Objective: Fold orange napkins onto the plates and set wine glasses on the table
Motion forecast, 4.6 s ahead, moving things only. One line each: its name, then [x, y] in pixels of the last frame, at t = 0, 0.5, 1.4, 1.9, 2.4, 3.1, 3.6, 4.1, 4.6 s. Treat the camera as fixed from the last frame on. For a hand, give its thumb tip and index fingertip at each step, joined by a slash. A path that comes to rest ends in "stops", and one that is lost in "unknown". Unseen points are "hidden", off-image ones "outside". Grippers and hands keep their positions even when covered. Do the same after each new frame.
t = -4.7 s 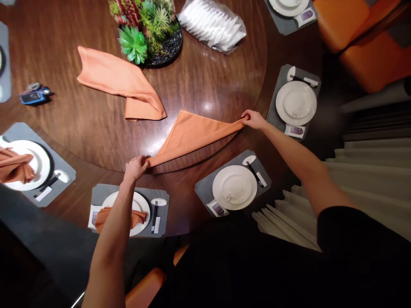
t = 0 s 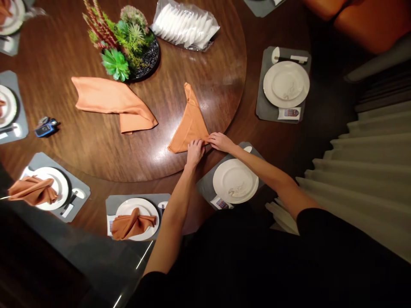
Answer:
left hand: [204, 148]/[206, 143] [203, 141]/[204, 142] [205, 140]/[204, 140] [186, 154]/[184, 156] [202, 126]/[201, 127] [207, 135]/[207, 136] [209, 137]/[208, 137] [206, 140]/[205, 135] [204, 140]/[206, 135]
right hand: [211, 144]/[206, 143] [211, 139]/[208, 140] [212, 140]/[209, 136] [210, 137]/[209, 137] [210, 138]/[210, 139] [205, 134]/[210, 135] [209, 137]/[205, 135] [207, 133]/[206, 131] [207, 135]/[204, 132]

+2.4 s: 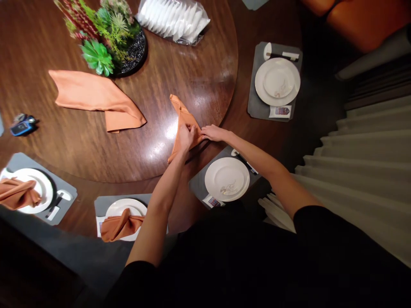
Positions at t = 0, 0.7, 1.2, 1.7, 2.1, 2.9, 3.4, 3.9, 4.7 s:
orange cloth napkin: [185, 123] [185, 127] [185, 127] [186, 128] [186, 129] [183, 132] [182, 134] [181, 139] [187, 218]
left hand: [193, 126]/[192, 126] [198, 134]/[198, 136] [200, 137]/[200, 137] [197, 139]/[197, 135] [195, 140]/[197, 135] [195, 140]/[195, 138] [191, 143]/[190, 138] [193, 144]/[192, 142] [205, 207]/[198, 205]
right hand: [201, 138]/[202, 138] [197, 134]/[202, 134] [200, 137]/[197, 135] [198, 133]/[197, 131] [198, 135]/[196, 131] [197, 138]/[198, 136] [193, 132]/[193, 132] [191, 143]/[188, 142] [195, 191]/[194, 190]

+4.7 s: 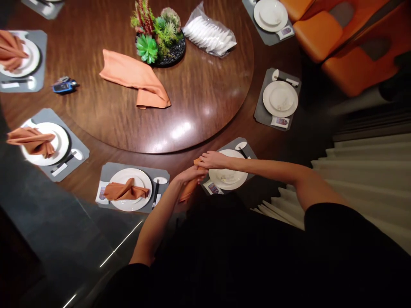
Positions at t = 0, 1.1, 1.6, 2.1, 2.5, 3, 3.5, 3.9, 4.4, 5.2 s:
orange cloth napkin: [191, 183] [214, 232] [251, 177] [250, 190] [246, 196] [254, 194] [255, 193] [259, 194] [263, 189] [280, 178]
left hand: [210, 173]/[204, 173] [246, 213]/[236, 214] [259, 204]/[253, 197] [249, 220]/[254, 220] [251, 228]/[253, 228] [249, 219]/[249, 216] [248, 227]/[252, 220] [259, 233]/[264, 233] [269, 224]/[258, 203] [290, 220]/[269, 200]
right hand: [202, 164]/[200, 164] [237, 198]/[233, 195] [266, 201]/[246, 189] [256, 206]/[234, 203] [248, 208]/[239, 201] [253, 204]/[250, 198] [254, 204]/[253, 199] [257, 207]/[254, 201] [260, 201]/[260, 195] [277, 192]/[280, 179]

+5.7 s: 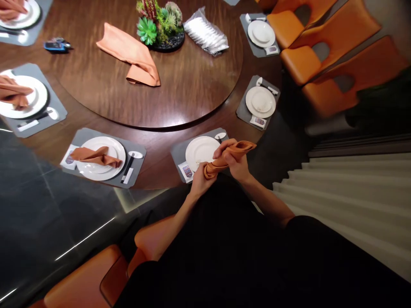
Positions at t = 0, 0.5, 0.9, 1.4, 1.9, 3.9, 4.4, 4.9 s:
orange cloth napkin: [226, 157] [211, 148] [214, 151] [207, 153] [209, 152] [206, 150] stops
orange cloth napkin: [129, 50] [129, 50] [129, 50] [129, 50] [129, 50] hidden hidden outside
left hand: [216, 175]/[211, 165] [207, 158]/[198, 153] [216, 157]/[210, 154] [210, 156]/[205, 152] [210, 156]/[204, 151] unknown
right hand: [225, 152]/[220, 147] [225, 138]/[223, 141] [224, 143]/[220, 144] [215, 148]/[214, 150] [215, 148]/[214, 147] unknown

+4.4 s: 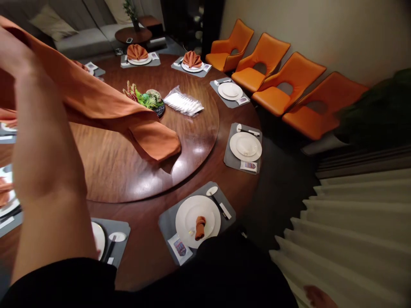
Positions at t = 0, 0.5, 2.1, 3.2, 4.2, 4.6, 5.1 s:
orange cloth napkin: hidden outside [290, 102] [217, 141] [215, 138] [217, 134] [219, 134]

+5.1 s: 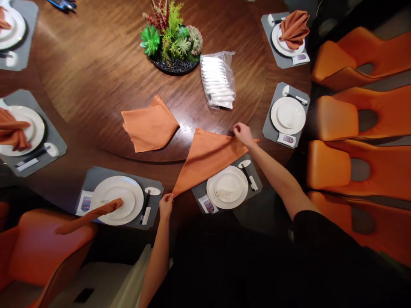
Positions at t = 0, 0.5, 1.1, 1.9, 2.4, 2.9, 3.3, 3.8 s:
orange cloth napkin: [208, 155] [205, 159] [202, 150] [199, 134] [200, 134] [205, 136] [203, 135] [200, 128]
left hand: [175, 192]/[173, 196] [173, 194]/[170, 192] [186, 188]/[187, 189] [176, 124]/[177, 125] [180, 115]/[177, 109] [191, 120]/[186, 119] [192, 119]/[189, 119] [191, 106]/[186, 107]
right hand: [236, 129]/[232, 129] [201, 133]/[201, 132] [194, 117]/[193, 118] [195, 156]/[196, 150] [238, 133]/[239, 135] [196, 126]/[196, 125] [213, 134]/[210, 133] [212, 146]/[214, 149]

